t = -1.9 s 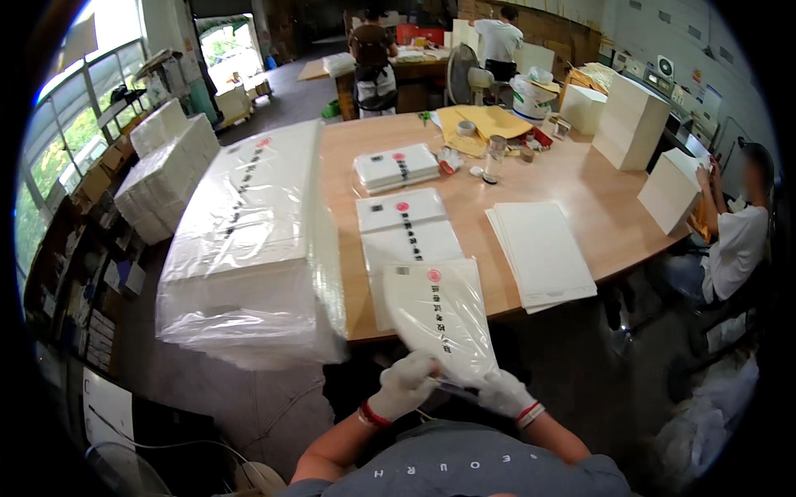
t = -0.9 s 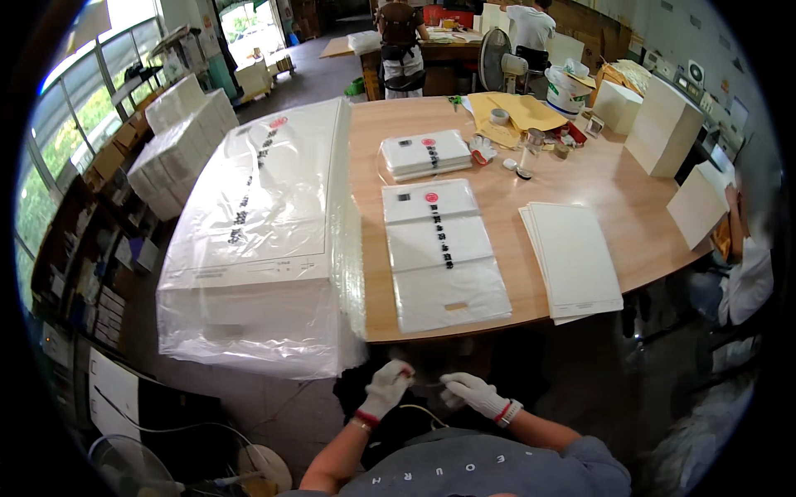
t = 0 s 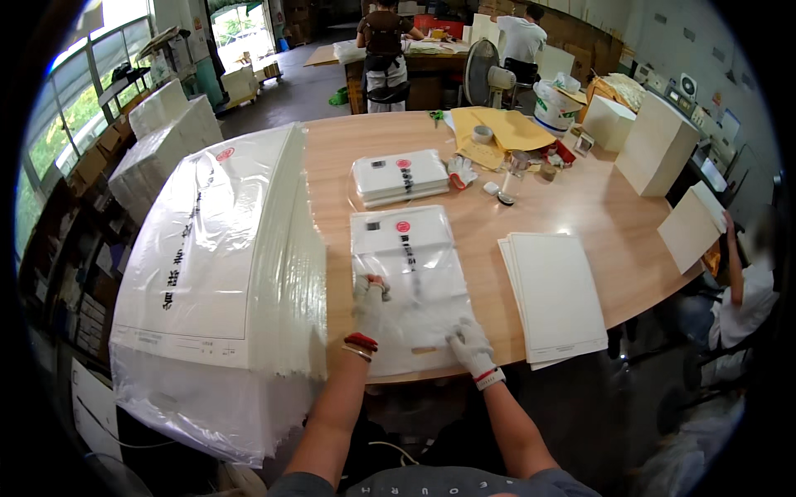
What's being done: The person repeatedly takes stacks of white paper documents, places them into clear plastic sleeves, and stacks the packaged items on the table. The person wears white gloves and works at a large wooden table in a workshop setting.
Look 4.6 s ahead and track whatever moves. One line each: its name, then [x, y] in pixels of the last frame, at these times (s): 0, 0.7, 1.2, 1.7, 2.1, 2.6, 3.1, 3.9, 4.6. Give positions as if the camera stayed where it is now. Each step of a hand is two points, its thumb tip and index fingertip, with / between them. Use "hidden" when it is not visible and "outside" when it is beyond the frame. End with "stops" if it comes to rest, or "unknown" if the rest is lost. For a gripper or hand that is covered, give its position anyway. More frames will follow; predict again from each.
clear printed plastic sleeve: [410, 283] [399, 299] [407, 313] [407, 313] [402, 310] [402, 318] [410, 299] [424, 392] [428, 386]
white paper document: [556, 293] [556, 293] [564, 296] [495, 373] [496, 363] [482, 361] [422, 348] [424, 395] [428, 384]
left hand: [389, 286]/[388, 282] [417, 339]/[414, 311] [481, 419]/[488, 415] [456, 412]/[454, 390] [467, 390]/[462, 357] [483, 334]/[489, 312] [408, 346]/[413, 333] [373, 468]/[374, 459] [405, 460]/[403, 458]
right hand: [447, 335]/[454, 327] [472, 372]/[474, 358] [543, 341]/[547, 333] [536, 391]/[529, 386] [491, 389]/[494, 375] [501, 391]/[499, 373] [463, 323]/[473, 295] [478, 470]/[480, 443] [477, 441]/[471, 428]

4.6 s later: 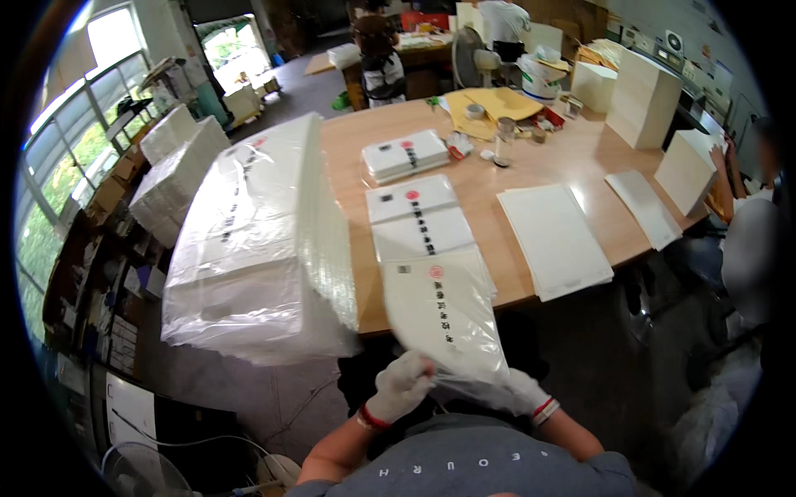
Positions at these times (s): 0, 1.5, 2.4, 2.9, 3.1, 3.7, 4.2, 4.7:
clear printed plastic sleeve: [445, 318] [237, 195] stops
white paper document: [445, 318] [237, 195] stops
white paper document: [557, 239] [557, 239] [557, 239] [557, 239] [557, 234] [514, 305] [530, 298] [481, 286]
left hand: [428, 380]/[426, 377] [441, 281]/[436, 281] [438, 234]/[433, 221] [433, 278]/[423, 252] [469, 310]/[469, 296] [487, 345]/[473, 323] [477, 276]/[460, 250] [495, 278]/[497, 259]
right hand: [499, 376]/[493, 367] [463, 348]/[456, 348] [429, 278]/[427, 270] [539, 304]/[546, 276] [546, 289]/[551, 274] [550, 316]/[539, 315] [528, 329]/[529, 317] [501, 308]/[507, 296]

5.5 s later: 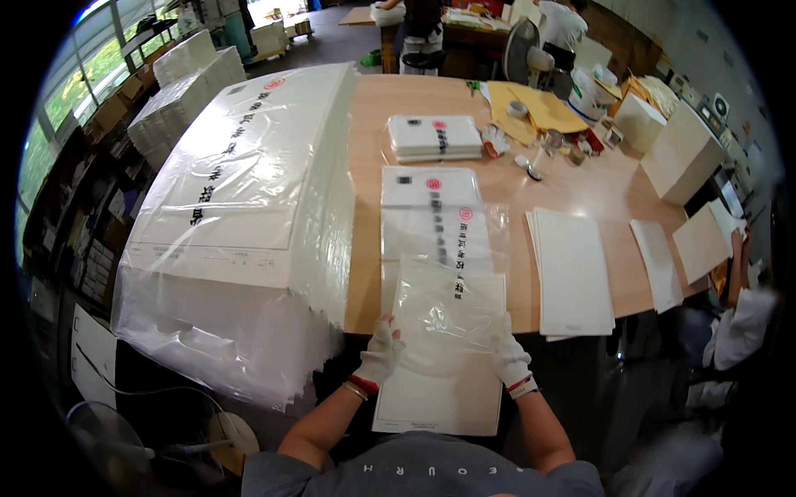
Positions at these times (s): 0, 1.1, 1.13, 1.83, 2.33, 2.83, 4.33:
clear printed plastic sleeve: [453, 271] [455, 356] [459, 356] [235, 147] [229, 155] stops
white paper document: [443, 348] [456, 359] [459, 358] [233, 148] [229, 155] stops
clear printed plastic sleeve: [429, 230] [429, 230] [429, 230] [429, 230] [440, 245] [435, 244] [450, 263]
white paper document: [572, 270] [572, 270] [572, 270] [572, 270] [572, 270] [572, 270] [537, 322]
left hand: [396, 335]/[390, 317] [431, 419]/[433, 420] [441, 422]/[442, 423] [178, 319]/[183, 306] [445, 299]/[439, 293] [413, 252]/[417, 251] [497, 352]/[503, 349]
right hand: [493, 346]/[510, 318] [497, 407]/[487, 399] [485, 406]/[474, 396] [328, 344]/[310, 332] [474, 386]/[465, 385] [453, 293]/[452, 287] [520, 371]/[521, 362]

